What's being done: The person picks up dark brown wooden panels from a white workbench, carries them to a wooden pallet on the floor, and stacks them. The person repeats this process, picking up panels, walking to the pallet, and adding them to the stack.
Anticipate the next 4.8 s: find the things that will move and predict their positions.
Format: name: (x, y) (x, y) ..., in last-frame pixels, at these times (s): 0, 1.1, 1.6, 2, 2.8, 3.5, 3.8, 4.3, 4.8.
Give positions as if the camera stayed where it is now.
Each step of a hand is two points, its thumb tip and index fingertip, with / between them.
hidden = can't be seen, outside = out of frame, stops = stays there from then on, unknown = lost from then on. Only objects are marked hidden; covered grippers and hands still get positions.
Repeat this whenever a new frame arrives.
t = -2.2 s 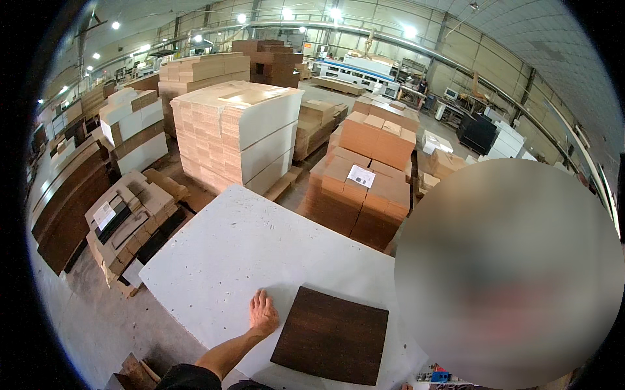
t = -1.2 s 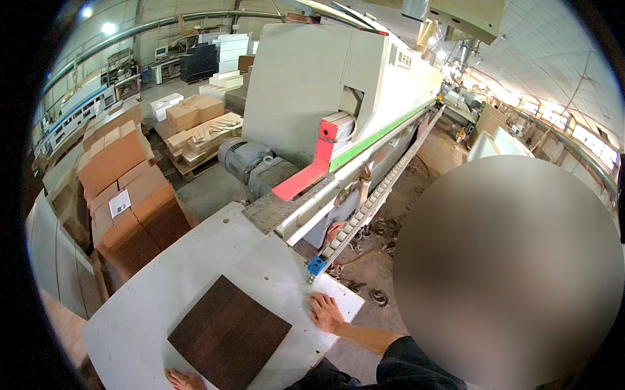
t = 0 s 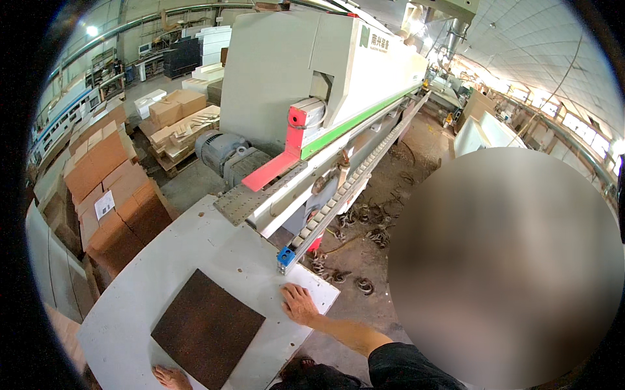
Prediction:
left hand: (170, 367)/(159, 367) (154, 364)/(144, 360) (156, 366)/(145, 360) (156, 366)/(143, 361) (150, 366)/(141, 361) stops

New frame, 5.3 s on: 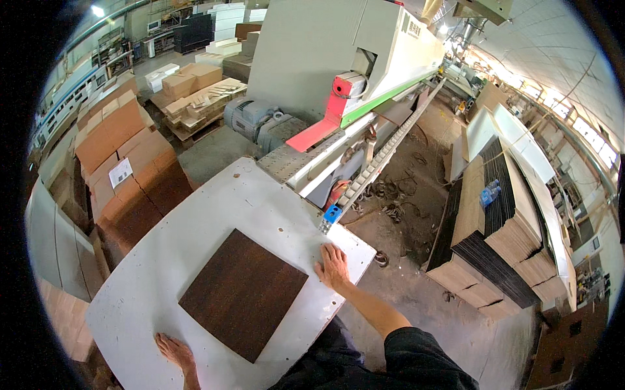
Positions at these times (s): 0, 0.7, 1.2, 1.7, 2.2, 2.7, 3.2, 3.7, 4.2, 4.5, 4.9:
dark brown wooden panel: (394, 112) (394, 112) (394, 112) (349, 147) (303, 174) (284, 256) (203, 304) (250, 337) (246, 351) (239, 349) (225, 336)
left hand: (169, 340)/(160, 334) (174, 340)/(163, 335) (208, 331)/(203, 327) (239, 331)/(236, 328) (246, 275)/(245, 275) (258, 280)/(260, 285) (220, 318)/(214, 312) (215, 341)/(188, 330) (208, 356)/(175, 337) (199, 352)/(170, 337) (179, 362)/(151, 344)
right hand: (318, 264)/(324, 246) (320, 268)/(321, 251) (377, 166)/(375, 163) (365, 137)/(371, 133) (335, 158)/(337, 159) (308, 176)/(314, 173) (276, 222)/(267, 206) (280, 191)/(281, 202) (268, 189)/(258, 195) (264, 193)/(254, 199) (272, 210)/(262, 215)

